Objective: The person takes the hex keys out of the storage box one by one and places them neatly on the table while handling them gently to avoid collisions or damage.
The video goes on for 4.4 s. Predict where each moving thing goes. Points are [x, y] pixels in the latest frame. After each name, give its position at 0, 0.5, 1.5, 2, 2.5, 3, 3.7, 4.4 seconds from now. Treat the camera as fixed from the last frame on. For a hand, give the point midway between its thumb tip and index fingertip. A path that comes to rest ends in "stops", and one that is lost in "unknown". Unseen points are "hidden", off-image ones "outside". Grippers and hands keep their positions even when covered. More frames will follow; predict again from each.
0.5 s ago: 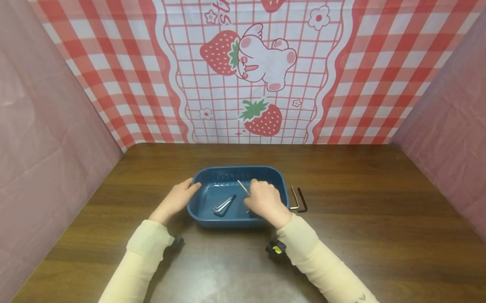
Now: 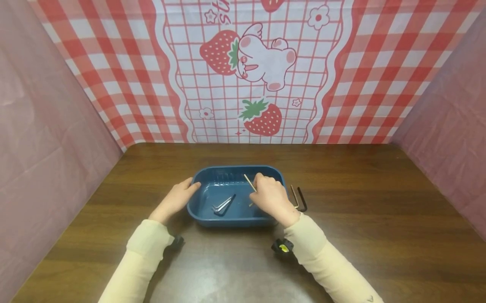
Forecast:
long gold hex key: [252, 186] [259, 181] [277, 172] [289, 170] [302, 174] [307, 177] [313, 184] [315, 191]
right hand: [260, 190] [265, 184] [284, 177] [296, 176] [308, 180] [314, 182] [320, 189] [324, 199]

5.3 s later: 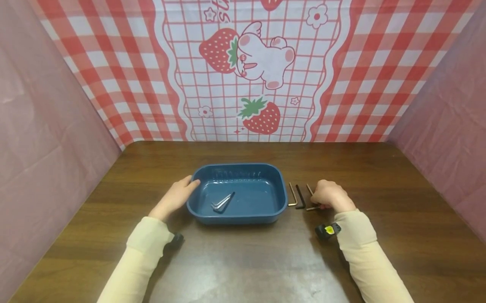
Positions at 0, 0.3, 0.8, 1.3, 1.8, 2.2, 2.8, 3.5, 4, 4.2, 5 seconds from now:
right hand: [322, 202] [321, 202] [321, 202] [321, 202] [319, 202] [318, 192] [309, 177] [279, 179] [261, 183] [255, 186] [238, 200]

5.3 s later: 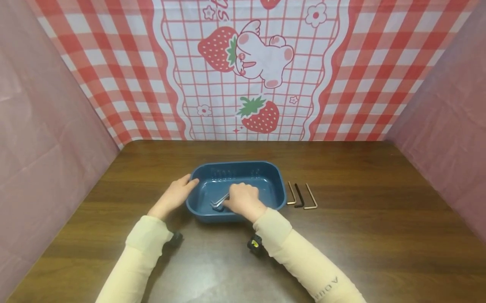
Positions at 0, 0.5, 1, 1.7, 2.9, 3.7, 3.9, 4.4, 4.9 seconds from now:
black hex key: [222, 208] [223, 205] [230, 192] [229, 191] [244, 184] [268, 176] [276, 173] [294, 170] [313, 170]
right hand: [233, 203] [234, 204] [241, 200] [240, 199] [252, 189] [273, 177] [281, 177] [300, 173] [318, 175]

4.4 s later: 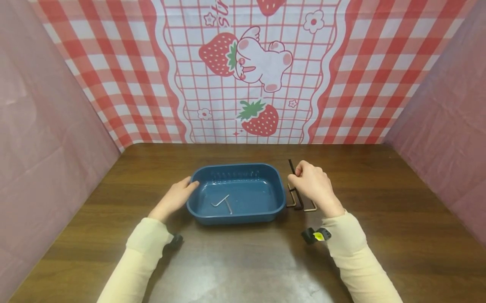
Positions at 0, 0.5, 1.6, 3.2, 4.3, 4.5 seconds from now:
black hex key: [293, 172] [312, 172] [322, 189] [322, 196] stops
right hand: [299, 176] [317, 177] [328, 197] [328, 204] unknown

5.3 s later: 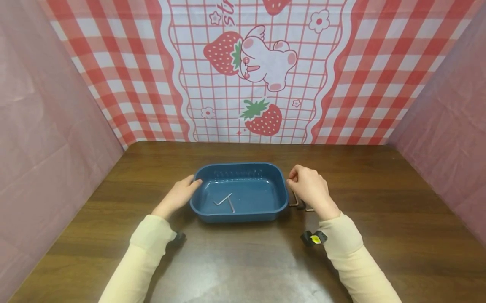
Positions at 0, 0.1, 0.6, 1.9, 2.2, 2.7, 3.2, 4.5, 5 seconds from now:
short thick silver hex key: [231, 205] [231, 205] [231, 205] [231, 205] [233, 202] [235, 198] [241, 195] [262, 183] [277, 179]
right hand: [293, 179] [290, 179] [274, 182] [239, 205] [243, 205] [245, 202] [251, 198] [267, 187] [282, 181]

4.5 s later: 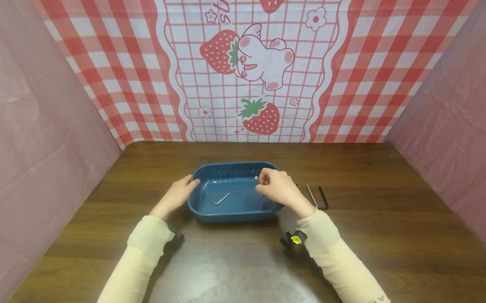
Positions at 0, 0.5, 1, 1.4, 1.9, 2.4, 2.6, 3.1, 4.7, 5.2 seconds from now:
short thick silver hex key: [260, 183] [275, 178] [291, 174] [306, 172] [322, 179] [331, 191] [332, 195] [333, 198] stops
right hand: [265, 186] [280, 180] [297, 176] [310, 174] [325, 182] [334, 194] [336, 197] [337, 202] [337, 203] [337, 193]

